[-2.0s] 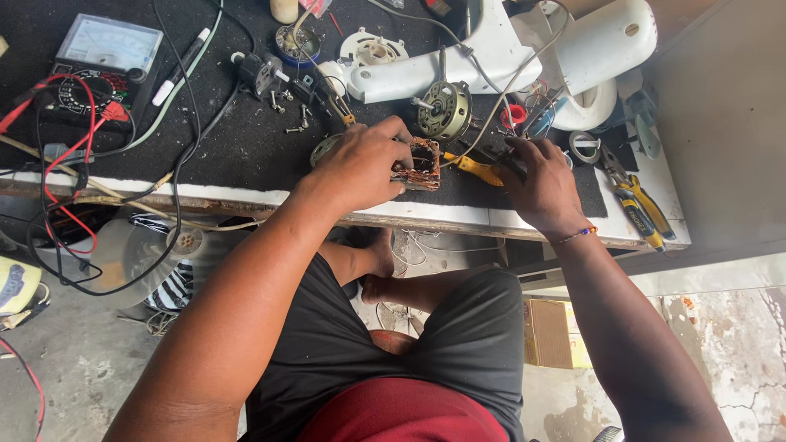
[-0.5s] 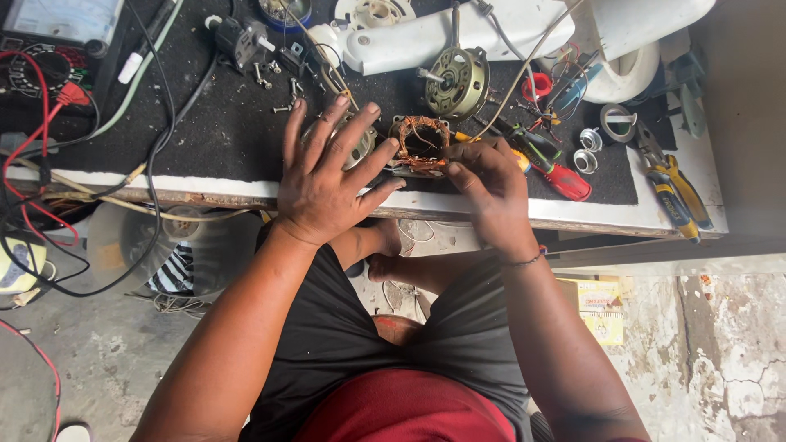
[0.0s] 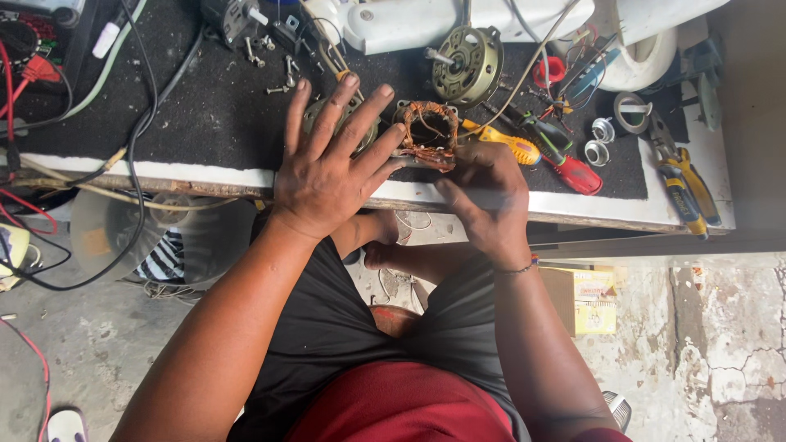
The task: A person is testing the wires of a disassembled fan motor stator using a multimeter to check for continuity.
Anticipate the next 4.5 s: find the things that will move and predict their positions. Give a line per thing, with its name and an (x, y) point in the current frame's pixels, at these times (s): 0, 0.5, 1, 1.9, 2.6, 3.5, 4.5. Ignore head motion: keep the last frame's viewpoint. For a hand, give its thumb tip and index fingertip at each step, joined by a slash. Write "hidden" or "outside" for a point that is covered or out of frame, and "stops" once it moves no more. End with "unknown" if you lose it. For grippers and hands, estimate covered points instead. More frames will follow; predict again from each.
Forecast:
left hand: (404, 150)/(399, 128) (408, 156)/(393, 135) (409, 161)/(396, 134) (402, 149)/(393, 134) (404, 154)/(392, 130) (400, 153)/(390, 131) (416, 165)/(381, 152)
right hand: (441, 182)/(459, 156) (452, 177)/(456, 176) (450, 150)/(449, 146) (451, 147)/(442, 136) (450, 166)/(447, 161) (529, 122)/(516, 111) (442, 160)/(445, 156)

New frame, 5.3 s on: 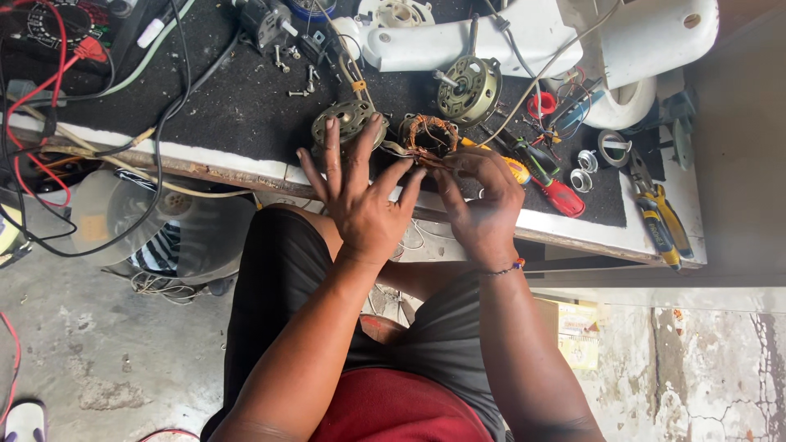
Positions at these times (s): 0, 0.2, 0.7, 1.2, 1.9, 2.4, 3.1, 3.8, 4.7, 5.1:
left hand: (423, 164)/(416, 164) (420, 162)/(416, 167) (414, 165)/(409, 173) (409, 170)/(405, 178) (408, 174)/(407, 180) (421, 183)/(419, 185) (411, 167)/(405, 134) (408, 164)/(404, 150) stops
right hand: (439, 168)/(448, 166) (438, 170)/(449, 168) (438, 171)/(447, 166) (441, 166)/(447, 162) (437, 167)/(445, 161) (463, 193)/(470, 177) (463, 187)/(472, 167) (442, 146)/(448, 141) (435, 182)/(441, 179) (431, 189)/(438, 183)

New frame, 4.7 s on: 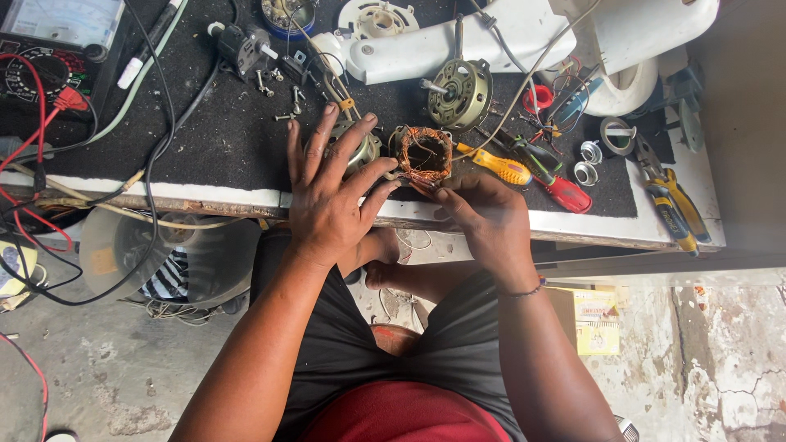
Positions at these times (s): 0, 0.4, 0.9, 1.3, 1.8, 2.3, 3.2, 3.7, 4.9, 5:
left hand: (402, 180)/(396, 165) (402, 179)/(396, 165) (403, 181)/(397, 165) (403, 180)/(397, 167) (403, 183)/(396, 169) (402, 189)/(413, 159) (414, 171)/(401, 162) (410, 173)/(402, 165) (412, 177)/(405, 172) (413, 178)/(405, 172)
right hand: (434, 193)/(440, 188) (430, 201)/(437, 193) (436, 196)/(442, 190) (433, 203)/(439, 195) (434, 198)/(435, 196) (443, 198)/(438, 186) (448, 201)/(465, 185) (421, 204)/(433, 203) (446, 190)/(440, 195) (441, 190)/(442, 195)

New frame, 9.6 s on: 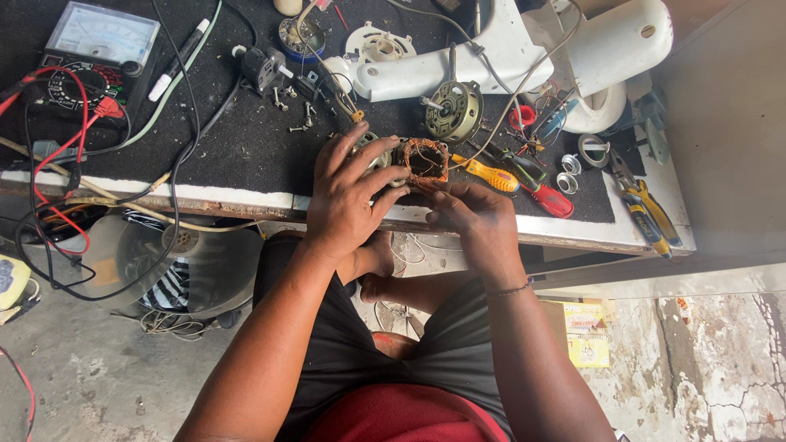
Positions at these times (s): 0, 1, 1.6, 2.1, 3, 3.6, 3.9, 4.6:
left hand: (411, 187)/(407, 175) (412, 187)/(398, 177) (395, 191)/(387, 190) (405, 221)/(400, 210) (405, 189)/(401, 177) (415, 191)/(408, 176) stops
right hand: (431, 198)/(430, 194) (435, 202)/(434, 196) (443, 203)/(438, 199) (432, 213)/(430, 207) (440, 216)/(431, 207) (430, 207)/(420, 209) (429, 208)/(422, 215) (422, 204)/(421, 209)

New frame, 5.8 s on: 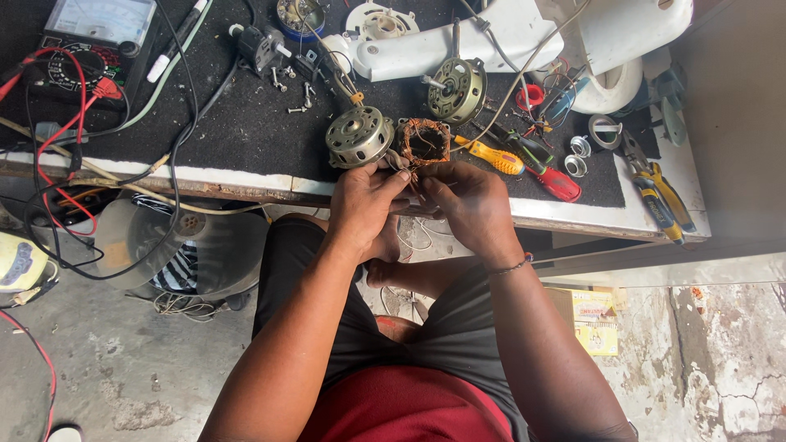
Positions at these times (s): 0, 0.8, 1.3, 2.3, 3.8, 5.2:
left hand: (411, 172)/(407, 160) (414, 166)/(404, 159) (422, 157)/(412, 155) (443, 164)/(447, 155) (448, 144)/(450, 133) (449, 138)/(449, 127)
right hand: (427, 184)/(424, 175) (432, 176)/(431, 172) (439, 193)/(441, 177) (454, 169)/(457, 160) (457, 162)/(457, 154) (448, 171)/(455, 163)

